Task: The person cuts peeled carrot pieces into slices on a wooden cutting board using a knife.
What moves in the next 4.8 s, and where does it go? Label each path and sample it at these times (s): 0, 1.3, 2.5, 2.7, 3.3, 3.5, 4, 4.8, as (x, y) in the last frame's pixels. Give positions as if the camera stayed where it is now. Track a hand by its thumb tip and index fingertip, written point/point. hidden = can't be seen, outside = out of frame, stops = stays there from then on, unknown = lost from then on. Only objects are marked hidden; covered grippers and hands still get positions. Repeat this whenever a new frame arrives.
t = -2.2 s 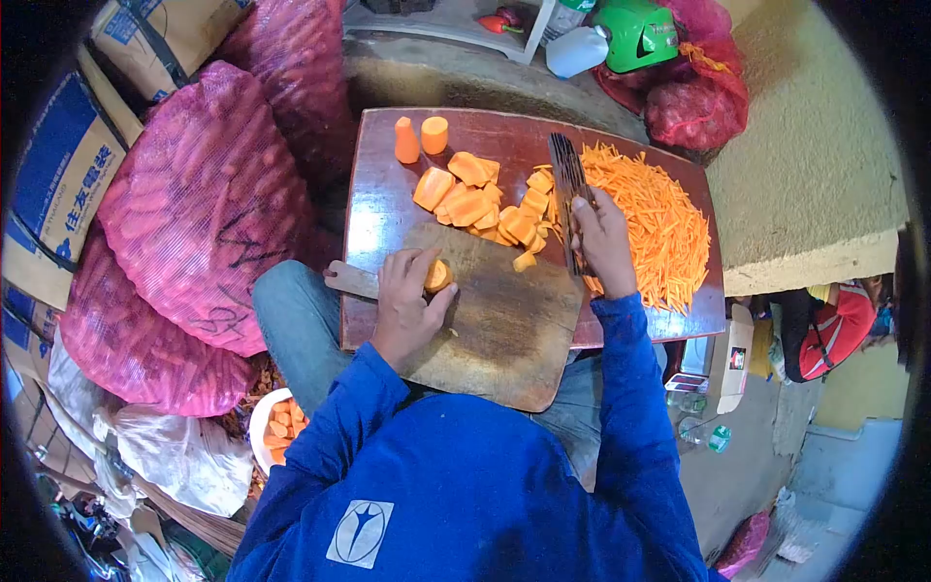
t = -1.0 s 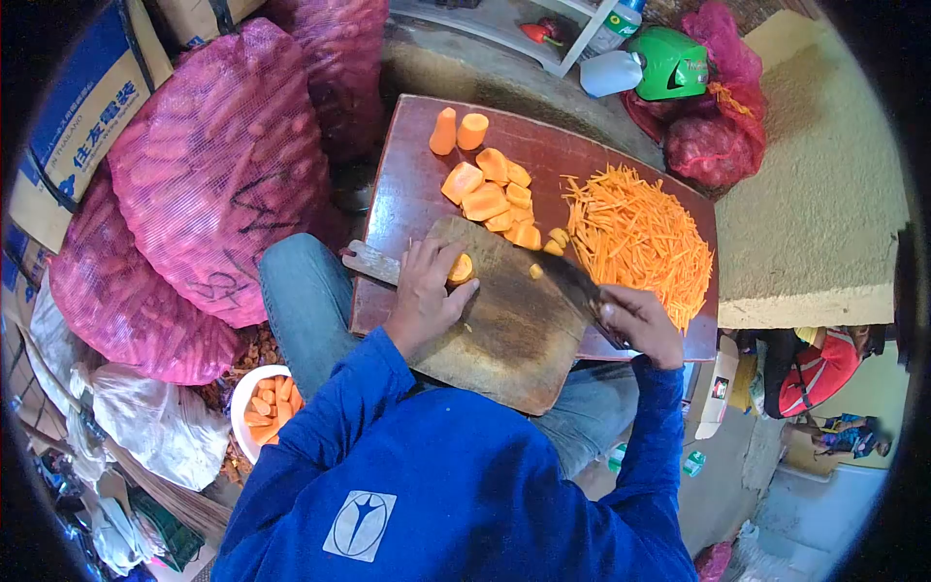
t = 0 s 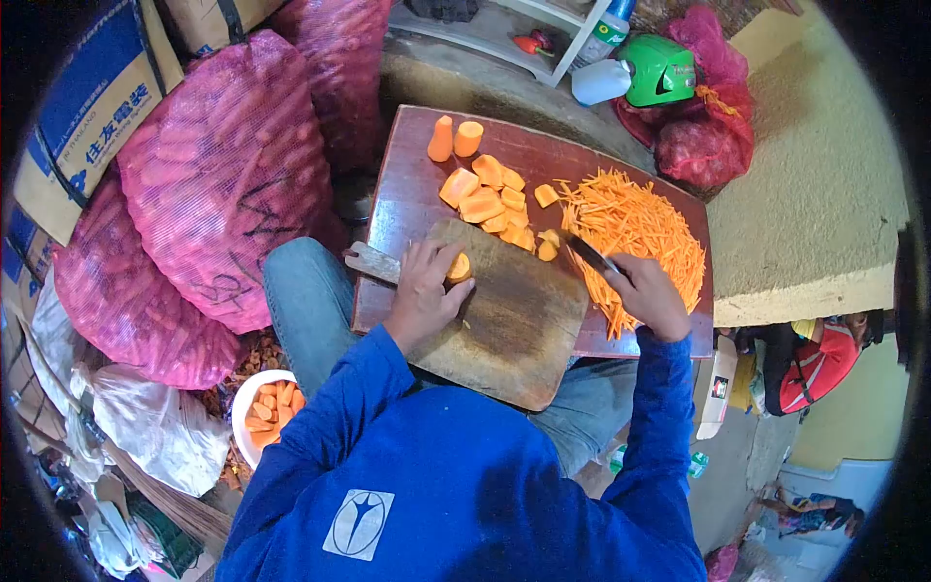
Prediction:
knife with striped blade: (589, 255) (565, 224) (512, 331) (508, 327) (504, 312) (505, 323) (493, 302) (493, 304)
short peeled carrot chunk: (457, 266) (458, 268) (487, 309) stops
left hand: (466, 284)/(459, 246) (464, 286)/(456, 241) (476, 338)/(489, 310) (479, 339)/(491, 308) stops
right hand: (604, 274)/(606, 272) (578, 237)/(580, 238) (530, 396)/(536, 358) (530, 388)/(533, 352) (525, 367)/(527, 335) (528, 384)/(532, 351) (508, 349)/(511, 320) (507, 353)/(512, 319)

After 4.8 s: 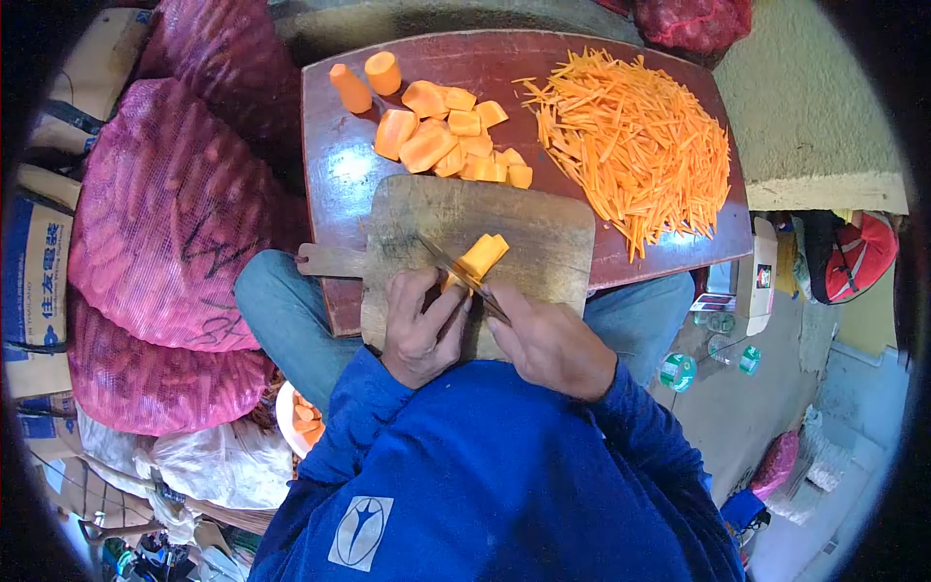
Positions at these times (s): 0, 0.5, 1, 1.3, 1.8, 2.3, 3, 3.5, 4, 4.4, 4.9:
knife with striped blade: (464, 276) (484, 314) (459, 276) (476, 315) (463, 285) (475, 319) (465, 312) (447, 282) (462, 322) (462, 302) (456, 318)
left hand: (464, 306)/(462, 285) (459, 313)/(457, 289) (460, 309)/(457, 289) (456, 315)/(458, 293) (455, 313)/(455, 294) (449, 322)/(455, 296) (447, 316)/(452, 294) (445, 321)/(450, 300) stops
right hand: (496, 333)/(493, 288) (526, 381)/(524, 339) (493, 335)/(492, 297) (520, 380)/(516, 338) (496, 341)/(499, 305) (514, 384)/(511, 339) (503, 377)/(507, 340) (487, 341)/(488, 313) (499, 384)/(507, 358) (496, 362)/(505, 338) (492, 377)/(505, 360)

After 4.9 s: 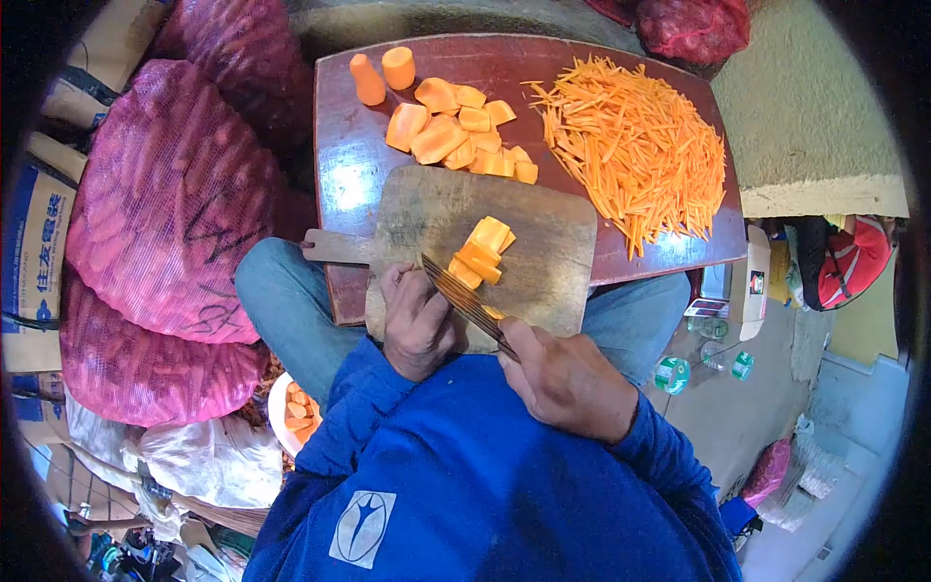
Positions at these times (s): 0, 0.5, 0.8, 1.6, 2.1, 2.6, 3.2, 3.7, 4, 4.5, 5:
knife with striped blade: (465, 301) (464, 283) (467, 299) (455, 280) (459, 301) (453, 264) (466, 302) (453, 285) (450, 280) (561, 305) (529, 238)
stack of carrot slices: (483, 249) (483, 249) (483, 249) (483, 249) (483, 249) (483, 249) (483, 249) (483, 249) (483, 249) (495, 235) (502, 197)
left hand: (449, 313)/(457, 287) (453, 308)/(455, 284) (449, 309)/(454, 285) (449, 306)/(452, 284) (446, 304)/(455, 282) (449, 300)/(450, 286) (450, 300)/(451, 283) (451, 300)/(452, 286) (453, 300)/(450, 283) (469, 266)/(476, 230) (449, 205)/(458, 174)
right hand: (500, 361)/(513, 344) (496, 339)/(509, 318) (503, 361)/(514, 340) (486, 336)/(498, 313) (495, 362)/(509, 343) (486, 313)/(495, 290) (500, 360)/(509, 336) (484, 341)/(496, 320) (469, 318)/(478, 295) (580, 350)/(574, 306) (573, 257)/(554, 236)

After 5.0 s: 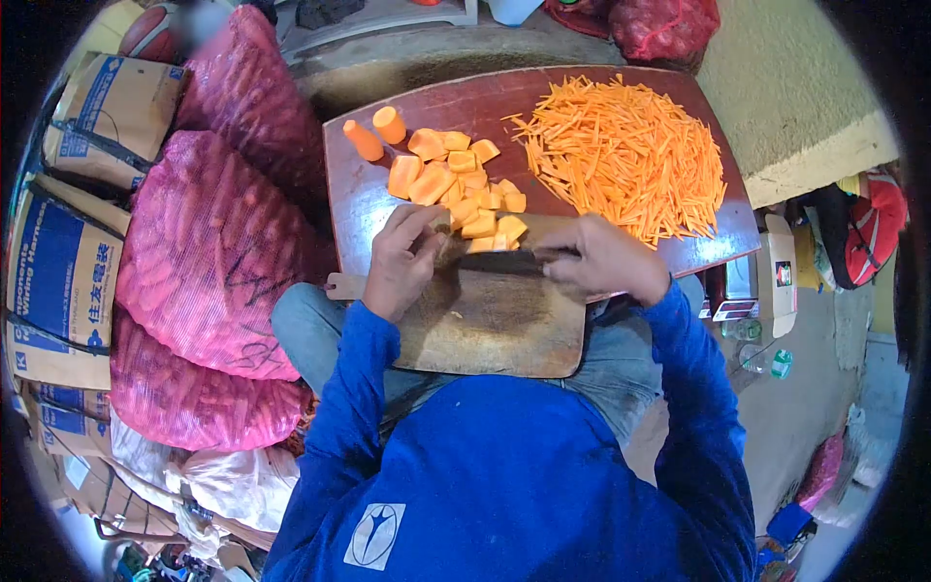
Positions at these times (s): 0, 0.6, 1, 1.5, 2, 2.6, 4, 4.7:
knife with striped blade: (512, 262) (487, 183) (511, 235) (511, 239) (500, 249) (503, 252) (507, 310) (492, 323)
stack of carrot slices: (489, 228) (479, 189) (493, 183) stops
thick peeled carrot piece: (388, 125) (388, 125) (388, 125) (388, 125) (388, 125) hidden (424, 301) (474, 296)
left hand: (441, 242)/(443, 214) (434, 260)/(427, 238) (494, 220)/(484, 178) (465, 190)/(448, 153) (374, 134)/(349, 94) (393, 133)/(407, 106) (418, 316)/(399, 295) (472, 326)/(449, 301)
right hand: (554, 273)/(536, 257) (535, 200)/(521, 182) (529, 254)/(513, 231) (522, 283)/(514, 260) (523, 293)/(520, 252) (524, 292)/(519, 255) (535, 375)/(536, 321) (520, 378)/(520, 329)

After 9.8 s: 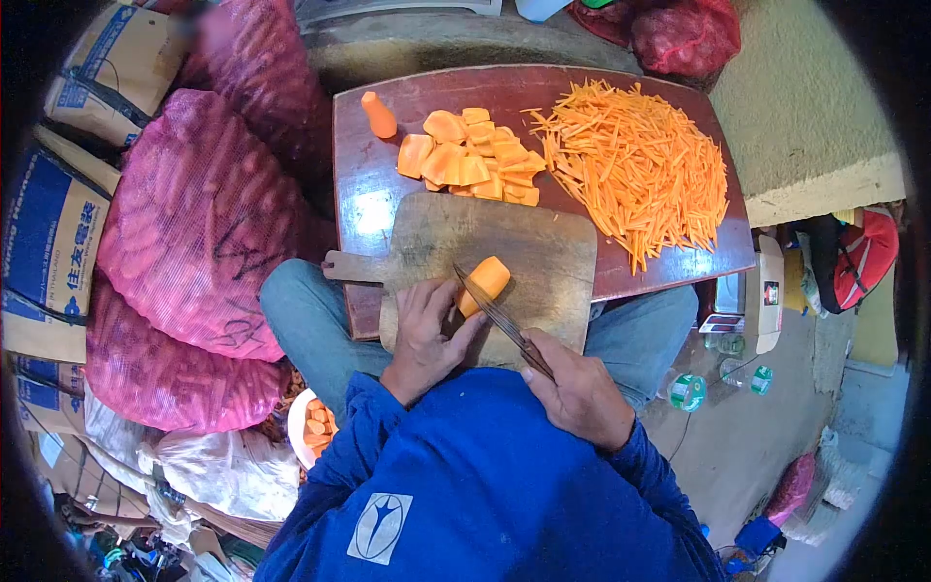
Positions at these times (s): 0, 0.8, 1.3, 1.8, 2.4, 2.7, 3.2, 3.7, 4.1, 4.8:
knife with striped blade: (500, 317) (501, 317) (520, 311) (515, 315) (507, 313) (504, 311) (499, 306) (495, 304) (496, 300) (470, 277)
thick peeled carrot piece: (483, 285) (483, 286) (473, 292) (463, 290) (485, 285) (486, 283) (486, 280) (485, 280) (482, 281) (465, 260)
left hand: (477, 319)/(459, 285) (475, 320)/(459, 285) (469, 313)/(458, 288) (458, 315)/(440, 290) (480, 317)/(464, 286) (478, 317)/(468, 290) (475, 320)/(476, 286) (475, 323)/(476, 289) (478, 321)/(462, 277) (482, 305)/(443, 243)
right hand: (525, 375)/(530, 331) (528, 376)/(532, 331) (546, 369)/(543, 332) (542, 370)/(538, 336) (537, 366)/(535, 328) (531, 368)/(534, 327) (528, 369)/(534, 327) (526, 366)/(531, 321) (527, 359)/(532, 320) (485, 313)/(501, 296)

